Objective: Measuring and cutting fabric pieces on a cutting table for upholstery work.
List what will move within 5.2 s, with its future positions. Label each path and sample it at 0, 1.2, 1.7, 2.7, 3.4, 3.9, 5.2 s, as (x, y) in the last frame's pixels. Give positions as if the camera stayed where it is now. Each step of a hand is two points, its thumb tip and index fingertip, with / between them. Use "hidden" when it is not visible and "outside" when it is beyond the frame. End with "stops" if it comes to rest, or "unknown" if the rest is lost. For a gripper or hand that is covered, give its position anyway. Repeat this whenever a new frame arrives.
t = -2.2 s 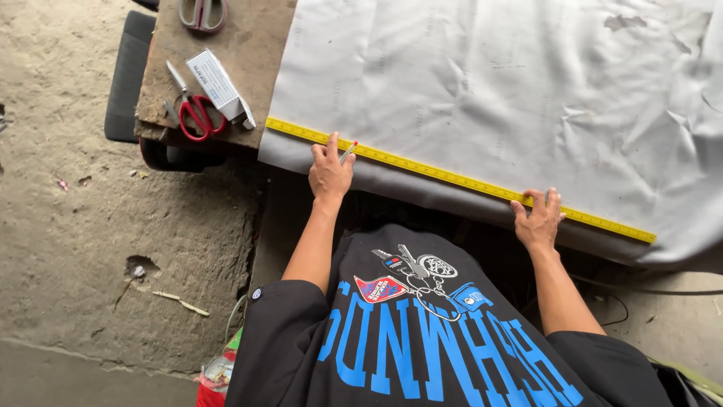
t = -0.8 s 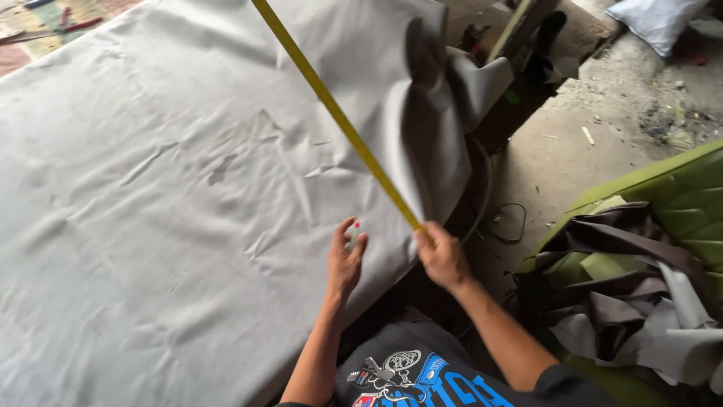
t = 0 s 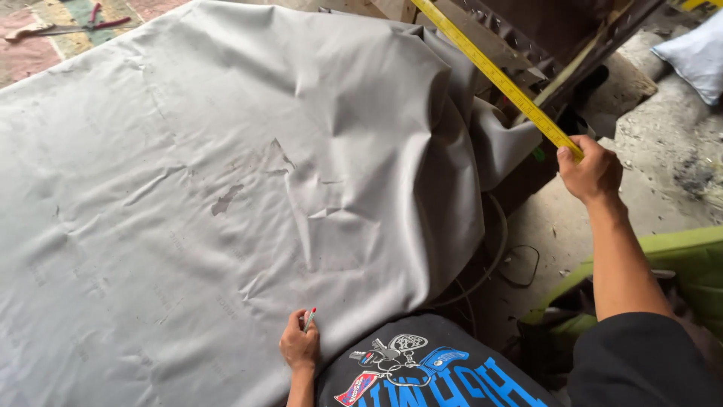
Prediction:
long yellow ruler: (489, 70) (502, 33) (512, 36) (530, 43) (517, 45) (518, 49) (515, 44)
right hand: (564, 149)/(565, 146) (575, 94)/(577, 95) (576, 88)/(581, 89) (571, 82)/(578, 88) (562, 94)/(582, 84) (559, 97)/(581, 84) (568, 87)/(576, 85)

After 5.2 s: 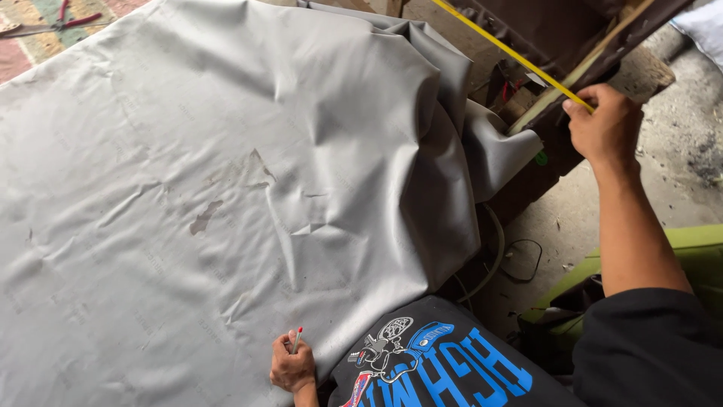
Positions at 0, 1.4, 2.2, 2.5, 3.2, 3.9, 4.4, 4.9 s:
long yellow ruler: (508, 51) (512, 47) (513, 41) (506, 37) (508, 36) (518, 44) stops

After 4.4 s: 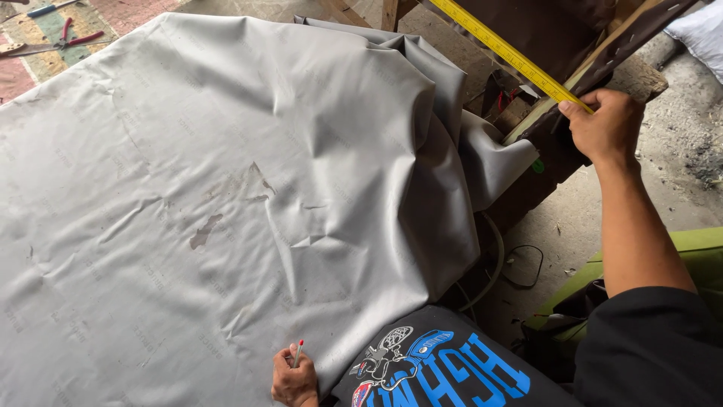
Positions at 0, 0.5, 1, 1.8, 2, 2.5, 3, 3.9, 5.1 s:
long yellow ruler: (508, 53) (509, 53) (516, 59) (517, 61) (508, 53) (461, 77) (257, 287) (247, 340) (220, 400)
marking pen with red ends: (298, 352) (298, 353) (299, 352) (298, 355) (300, 353) (305, 347) outside outside outside
left hand: (291, 348)/(291, 354) (292, 348)/(291, 354) (293, 348)/(291, 354) (293, 350)/(291, 355) (294, 347)/(292, 354) (298, 344)/(298, 353) outside outside outside
right hand: (562, 105)/(577, 109) (563, 104)/(575, 108) (561, 105)/(574, 111) (574, 119)/(574, 110) (576, 116)/(574, 116) (552, 177)/(556, 172) (406, 351)/(421, 352) (287, 317)/(290, 293) (226, 397)/(240, 371)

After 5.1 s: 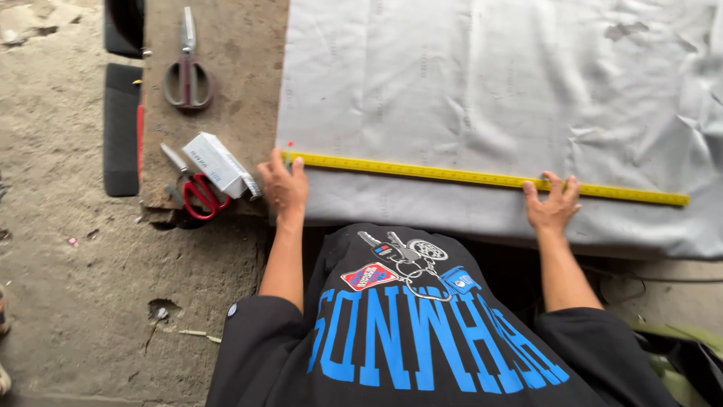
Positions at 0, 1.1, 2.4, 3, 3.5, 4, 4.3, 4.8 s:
long yellow ruler: (483, 179) (478, 189) (469, 192) stops
marking pen with red ends: (289, 156) (289, 178) (395, 230) (495, 288) (548, 314) (642, 283) (673, 247) (671, 251)
left hand: (299, 160)/(281, 153) (298, 182)/(271, 174) (405, 224)/(398, 210) (515, 273)/(510, 275) (565, 307)/(560, 297) (654, 278)/(657, 271) (685, 244)/(684, 238) (684, 250)/(684, 244)
right hand: (527, 182)/(545, 173) (522, 193)/(545, 188) (612, 245)/(634, 245) (570, 313)/(570, 315) (687, 289)/(699, 282) (693, 241)/(719, 221) (687, 242)/(706, 222) (682, 244)/(690, 222)

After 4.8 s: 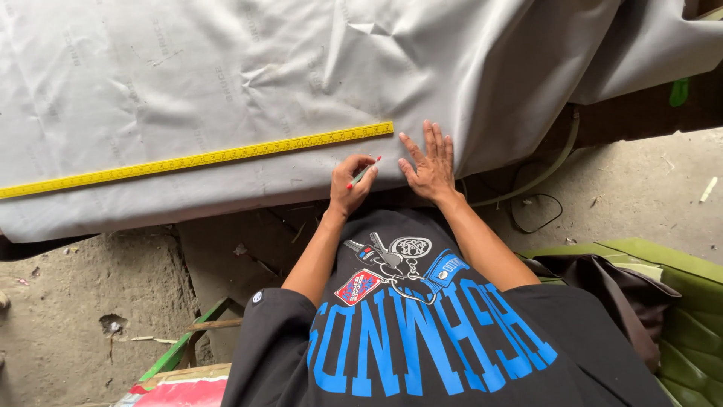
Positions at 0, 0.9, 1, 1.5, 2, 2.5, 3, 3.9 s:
long yellow ruler: (186, 162) (186, 162) (186, 162) (186, 162) (186, 162) (186, 162) (190, 147) outside
marking pen with red ends: (363, 173) (369, 152) (370, 151) (370, 155) (371, 160) (265, 169) (199, 172) outside
left hand: (375, 168)/(376, 162) (377, 149)/(380, 143) (377, 148)/(380, 142) (379, 152)/(383, 148) (381, 159)/(386, 159) (267, 168)/(262, 154) (204, 156)/(194, 137) outside
right hand: (398, 161)/(400, 135) (392, 183)/(402, 134) (392, 183)/(402, 134) (395, 189)/(401, 133) (398, 189)/(402, 132) (393, 163)/(407, 126) (338, 156)/(341, 126) outside

